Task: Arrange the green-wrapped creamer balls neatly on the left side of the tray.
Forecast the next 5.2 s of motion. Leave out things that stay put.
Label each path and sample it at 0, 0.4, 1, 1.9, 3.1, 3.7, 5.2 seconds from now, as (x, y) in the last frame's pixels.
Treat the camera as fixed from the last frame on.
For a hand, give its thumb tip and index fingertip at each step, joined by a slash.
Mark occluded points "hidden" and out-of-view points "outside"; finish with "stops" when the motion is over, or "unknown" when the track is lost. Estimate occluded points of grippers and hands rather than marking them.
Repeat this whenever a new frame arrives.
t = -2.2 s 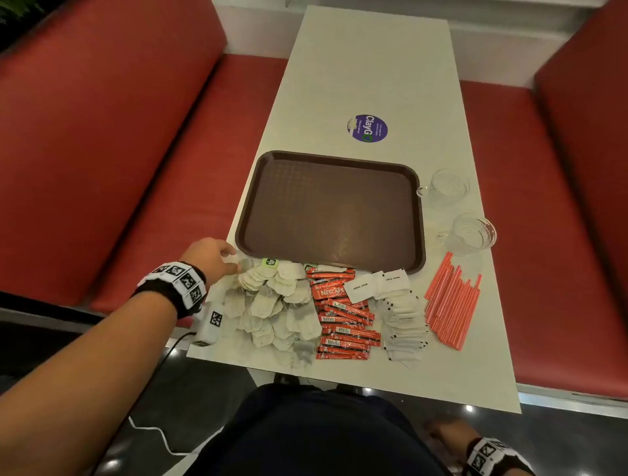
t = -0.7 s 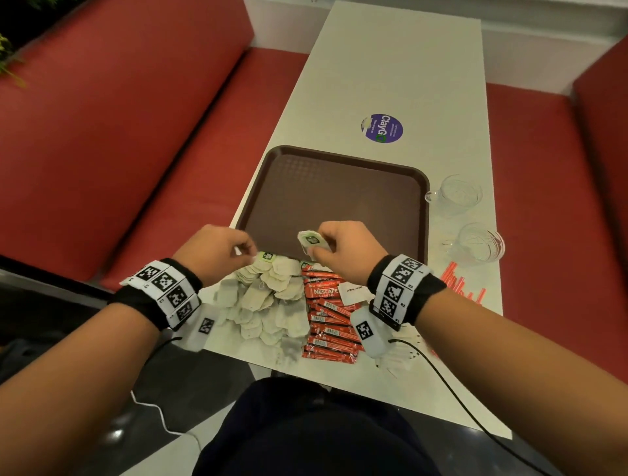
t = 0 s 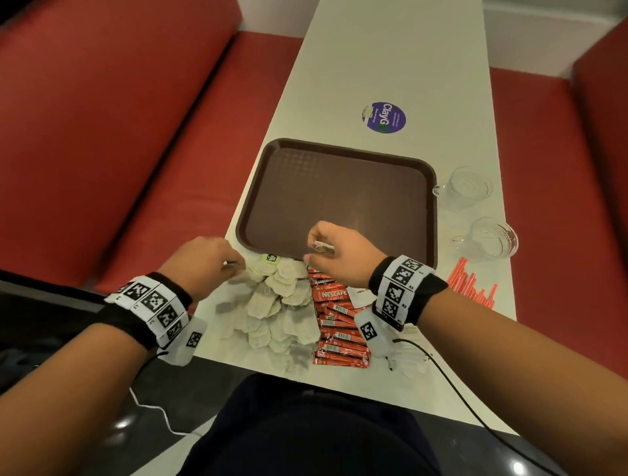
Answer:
tea bag with green tag: (324, 246) (301, 217) (320, 249) (325, 218) hidden hidden (297, 245)
tea bag with green tag: (238, 266) (278, 209) (282, 157) (282, 153) (277, 157) (285, 151) (275, 152)
left hand: (237, 268)/(243, 270) (287, 213)/(287, 196) (271, 164)/(274, 160) (277, 160)/(286, 160) (271, 146)/(276, 148) (286, 167)/(276, 158) (274, 273)/(274, 267)
right hand: (305, 256)/(311, 249) (282, 222)/(291, 230) (310, 259)/(313, 259) (324, 222)/(322, 225) (311, 264)/(312, 258) (314, 264)/(311, 259) (297, 253)/(304, 254)

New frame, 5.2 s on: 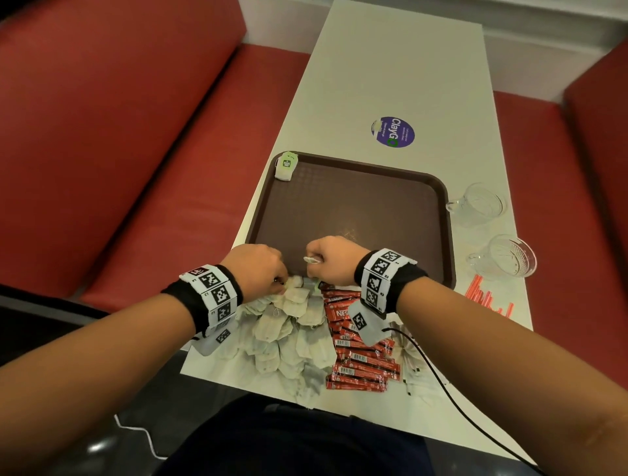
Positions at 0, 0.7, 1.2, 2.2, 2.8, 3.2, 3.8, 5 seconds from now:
tea bag with green tag: (312, 259) (299, 259) (301, 231) (324, 193) (325, 186) (329, 185) (351, 188) (341, 177)
tea bag with green tag: (282, 282) (273, 274) (277, 229) (285, 168) (290, 162) (290, 162) (290, 162) hidden
tea bag with green tag: hidden hidden hidden hidden hidden (317, 196) (321, 197) (285, 168)
left hand: (286, 288)/(284, 281) (280, 279)/(268, 275) (285, 235)/(284, 226) (283, 170)/(276, 160) (315, 153)/(305, 158) (309, 178)/(310, 179) (322, 191)/(324, 191) (283, 171)/(274, 167)
right hand: (311, 267)/(319, 269) (297, 268)/(294, 265) (284, 241)/(294, 244) (333, 190)/(322, 193) (326, 195)/(328, 178) (331, 192)/(336, 176) (350, 193)/(349, 192) (339, 180)/(343, 182)

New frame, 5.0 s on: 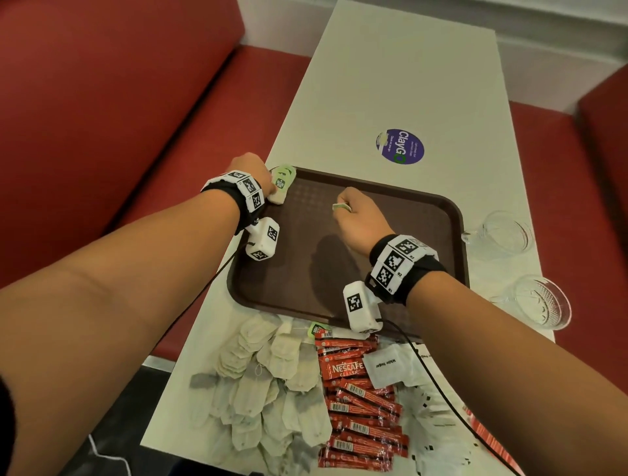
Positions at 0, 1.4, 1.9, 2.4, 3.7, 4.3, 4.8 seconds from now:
tea bag with green tag: (341, 207) (344, 206) (315, 201) (276, 195) stops
tea bag with green tag: hidden hidden hidden hidden (308, 317) (306, 294) (295, 263)
tea bag with green tag: hidden hidden hidden hidden (286, 364) (282, 296) (260, 208)
left hand: (276, 190)/(266, 186) (316, 165)/(309, 165) (306, 194)/(308, 194) (270, 184)/(270, 180) (291, 380)/(291, 356) (285, 291)/(288, 287) (258, 209)/(252, 213)
right hand: (339, 207)/(344, 211) (341, 209)/(339, 210) (309, 210)/(313, 208) (298, 306)/(303, 293) (308, 326)/(325, 329) (284, 300)/(295, 303) (288, 265)/(293, 258)

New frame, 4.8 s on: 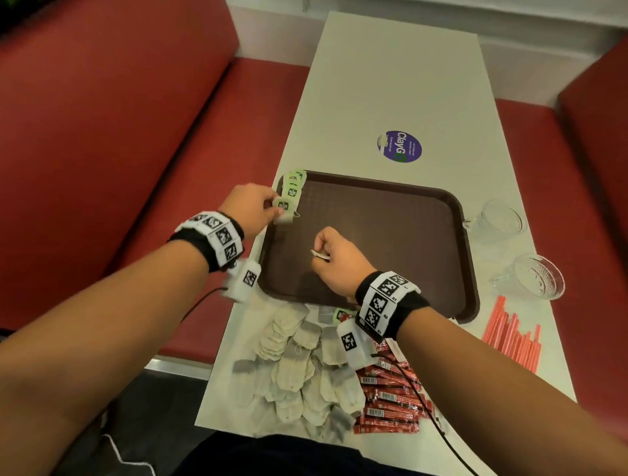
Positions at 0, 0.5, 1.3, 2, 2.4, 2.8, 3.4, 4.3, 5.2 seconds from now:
tea bag with green tag: (320, 255) (332, 240) (346, 237) (320, 228) (314, 216) (285, 211) stops
tea bag with green tag: (284, 209) (289, 201) (293, 204) (291, 199) (290, 196) (289, 192) hidden hidden hidden
tea bag with green tag: hidden hidden hidden hidden hidden hidden hidden (287, 328) (307, 295)
tea bag with green tag: hidden hidden hidden hidden hidden hidden hidden (308, 342) (327, 283)
left hand: (281, 210)/(275, 214) (286, 200)/(278, 200) (295, 207)/(280, 201) (335, 210)/(322, 212) (316, 222)/(314, 214) (287, 212)/(274, 208) (296, 210)/(279, 199) (290, 342)/(294, 325) (313, 283)/(315, 282)
right hand: (313, 258)/(318, 251) (330, 242)/(338, 244) (341, 244)/(343, 248) (314, 221)/(319, 225) (308, 221)/(315, 225) (316, 244)/(322, 243) (334, 313)/(331, 304) (310, 359)/(308, 336) (313, 299)/(315, 291)

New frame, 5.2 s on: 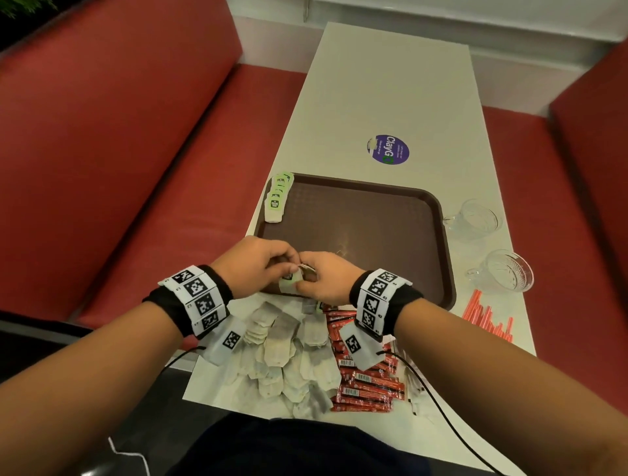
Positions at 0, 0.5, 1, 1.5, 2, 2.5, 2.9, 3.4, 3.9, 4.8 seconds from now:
tea bag with green tag: (289, 281) (274, 241) (272, 217) (274, 214) hidden hidden hidden hidden hidden hidden
tea bag with green tag: (307, 268) (305, 247) (308, 241) (303, 237) (300, 228) (272, 216) stops
tea bag with green tag: hidden hidden (324, 239) (319, 236) (317, 230) (318, 269) (325, 299) (323, 315) (320, 306) (313, 243)
tea bag with green tag: hidden hidden hidden hidden hidden hidden hidden hidden (304, 324) (271, 233)
left hand: (296, 269)/(297, 268) (275, 239)/(276, 235) (274, 210)/(272, 203) (273, 228)/(274, 212) (297, 227)/(296, 225) (270, 213)/(264, 210) (280, 225)/(279, 211) (296, 266)/(297, 257) (302, 337)/(301, 323) (269, 224)/(267, 221)
right hand: (295, 284)/(298, 278) (296, 256)/(311, 258) (301, 245)/(314, 247) (299, 240)/(306, 245) (296, 237)/(305, 239) (302, 301)/(302, 285) (318, 336)/(311, 309) (315, 333)/(311, 328) (323, 325)/(310, 305) (310, 246)/(314, 246)

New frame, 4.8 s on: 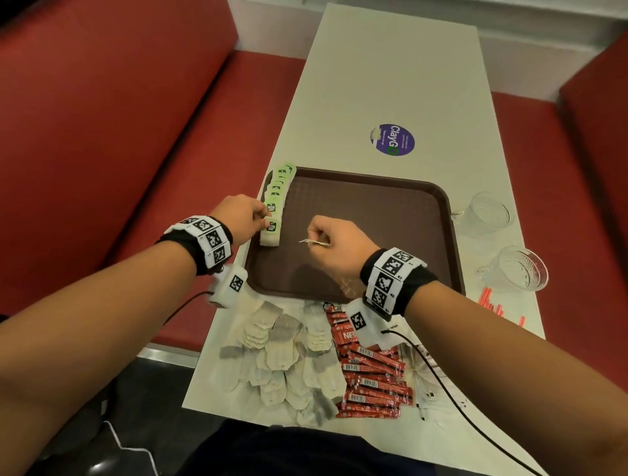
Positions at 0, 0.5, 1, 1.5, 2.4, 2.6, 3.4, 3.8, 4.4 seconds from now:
tea bag with green tag: (315, 242) (316, 244) (320, 237) (306, 238) (267, 227) stops
tea bag with green tag: hidden hidden hidden hidden (315, 319) (313, 315) (312, 281) (315, 283) (308, 276)
tea bag with green tag: hidden hidden hidden hidden hidden hidden (277, 337) (284, 349) (292, 286)
left hand: (268, 221)/(267, 218) (276, 204)/(263, 199) (307, 195)/(290, 191) (299, 229)/(298, 228) (272, 214)/(267, 208) (285, 221)/(267, 214) (284, 349)/(281, 330) (287, 356)/(280, 341) (298, 278)/(296, 277)
right hand: (313, 246)/(317, 245) (310, 251)/(314, 250) (310, 241)/(319, 244) (306, 262)/(308, 258) (322, 329)/(313, 324) (312, 316)/(309, 314) (301, 281)/(308, 284) (304, 286)/(314, 286) (297, 294)/(293, 290)

